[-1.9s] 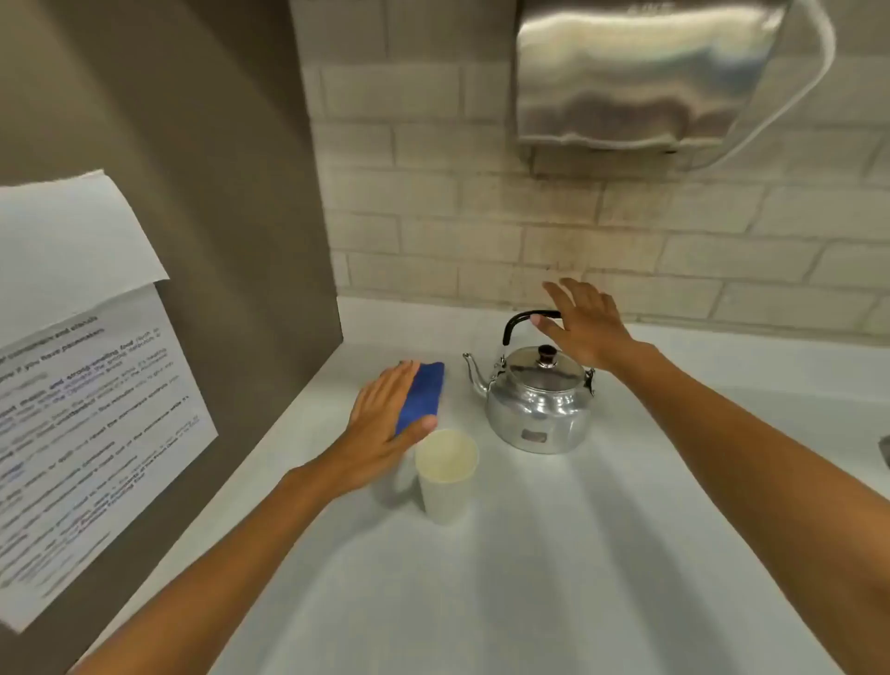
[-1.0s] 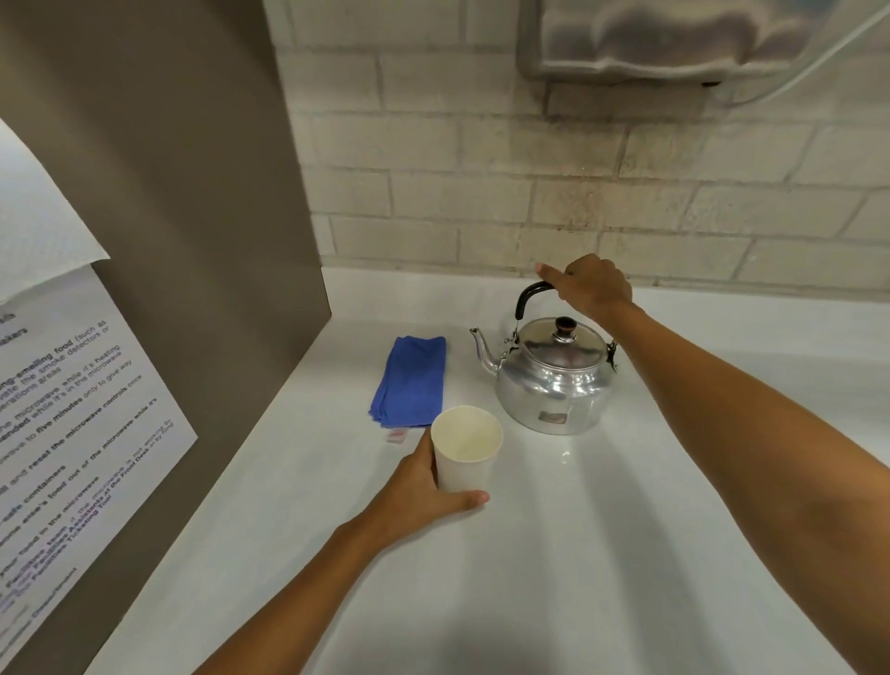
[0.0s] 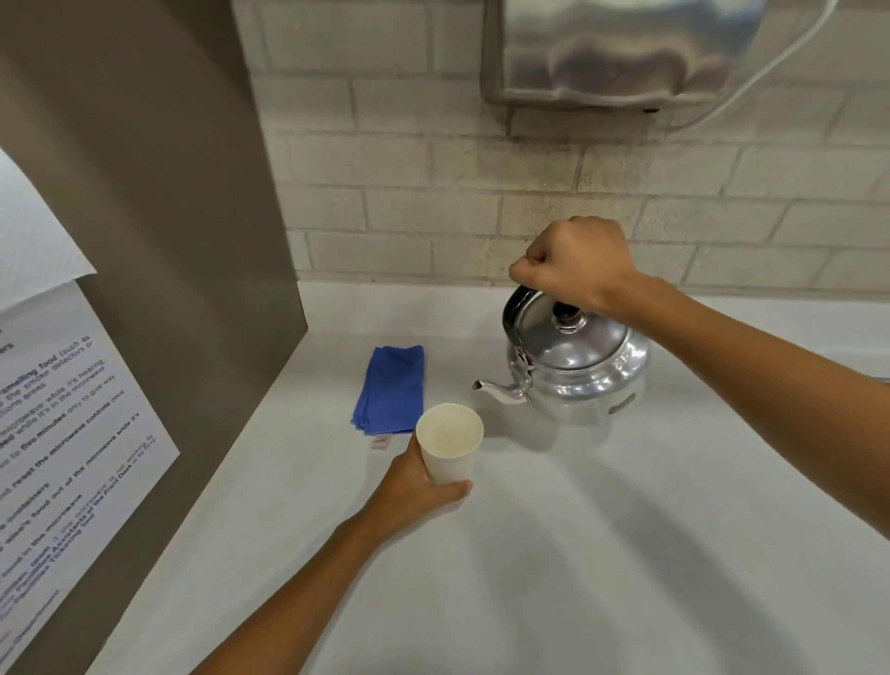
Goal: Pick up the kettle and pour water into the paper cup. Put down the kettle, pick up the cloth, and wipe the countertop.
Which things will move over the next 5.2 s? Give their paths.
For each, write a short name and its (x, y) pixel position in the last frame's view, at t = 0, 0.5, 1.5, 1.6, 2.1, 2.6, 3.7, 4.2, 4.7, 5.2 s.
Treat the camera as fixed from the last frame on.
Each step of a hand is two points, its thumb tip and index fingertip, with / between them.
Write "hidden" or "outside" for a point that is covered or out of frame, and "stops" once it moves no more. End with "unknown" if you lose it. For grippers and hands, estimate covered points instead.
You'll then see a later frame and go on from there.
silver kettle with black handle: (576, 362) (563, 364) (559, 354) (562, 353) (574, 347) (580, 342) (574, 357) (555, 384) (524, 363) (526, 370)
right hand: (528, 262)/(563, 274) (496, 282)/(525, 286) (479, 281)/(506, 284) (482, 279)/(509, 281) (488, 265)/(517, 265) (492, 257)/(522, 261) (497, 268)/(533, 273) (526, 276)/(556, 293) (529, 264)/(541, 287) (533, 272)/(545, 290)

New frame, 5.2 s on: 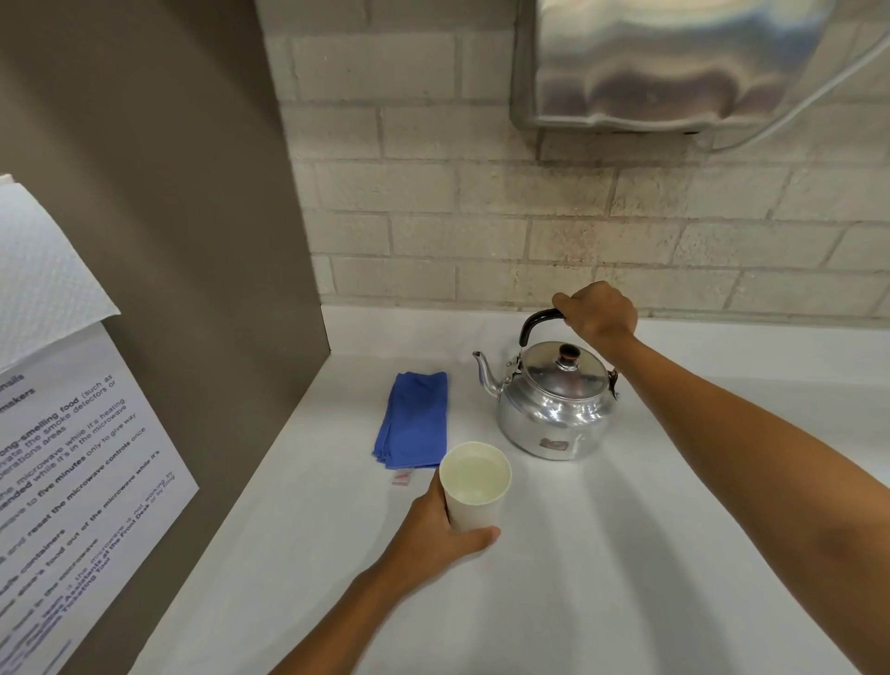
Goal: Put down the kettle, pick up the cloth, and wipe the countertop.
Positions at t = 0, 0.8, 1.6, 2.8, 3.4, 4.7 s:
folded blue cloth: (414, 420) (414, 420) (421, 420) (379, 484) (403, 629) (625, 620)
left hand: (501, 533)/(474, 473) (504, 537)/(472, 466) (422, 412)/(411, 384) (386, 469)/(394, 437) (425, 609)/(412, 545) (368, 574)/(351, 524)
right hand: (564, 301)/(577, 321) (565, 294)/(564, 308) (540, 504)/(573, 470) (539, 504)/(574, 474) (540, 507)/(575, 475) (602, 615)/(622, 556)

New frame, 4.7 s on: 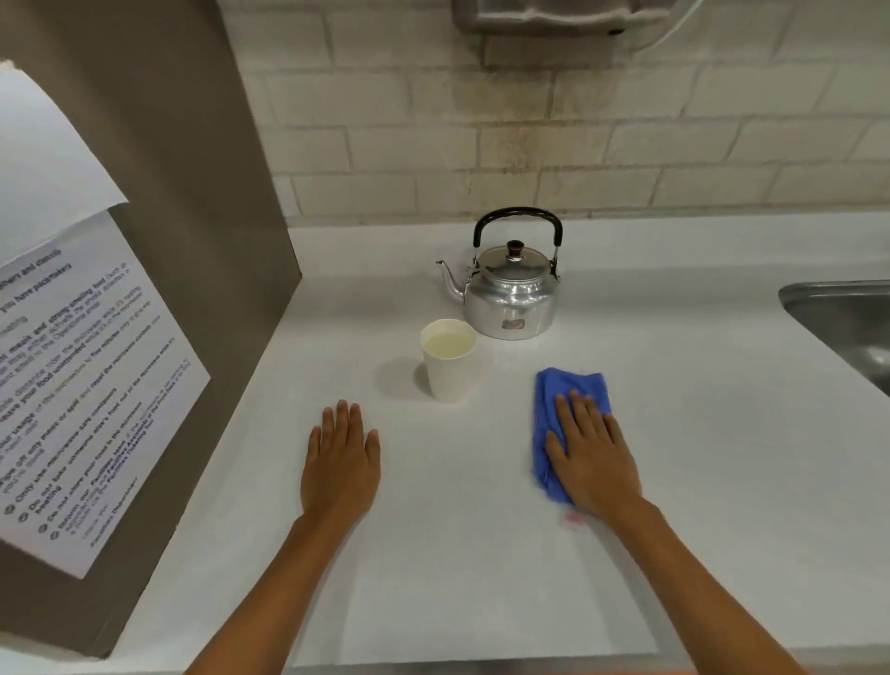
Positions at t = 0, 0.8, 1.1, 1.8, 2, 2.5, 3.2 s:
folded blue cloth: (569, 433) (519, 395) (566, 393) (541, 468) (432, 509) (374, 458) (367, 376)
left hand: (368, 430)/(348, 398) (368, 427)/(347, 394) (369, 428)/(346, 395) (366, 430)/(345, 398) (356, 422)/(337, 398) (406, 455)/(366, 411) (376, 372)/(366, 342)
right hand: (551, 428)/(566, 391) (511, 398)/(501, 361) (562, 397)/(550, 361) (517, 473)/(525, 419) (409, 510)/(413, 496) (482, 448)/(480, 421) (522, 387)/(530, 353)

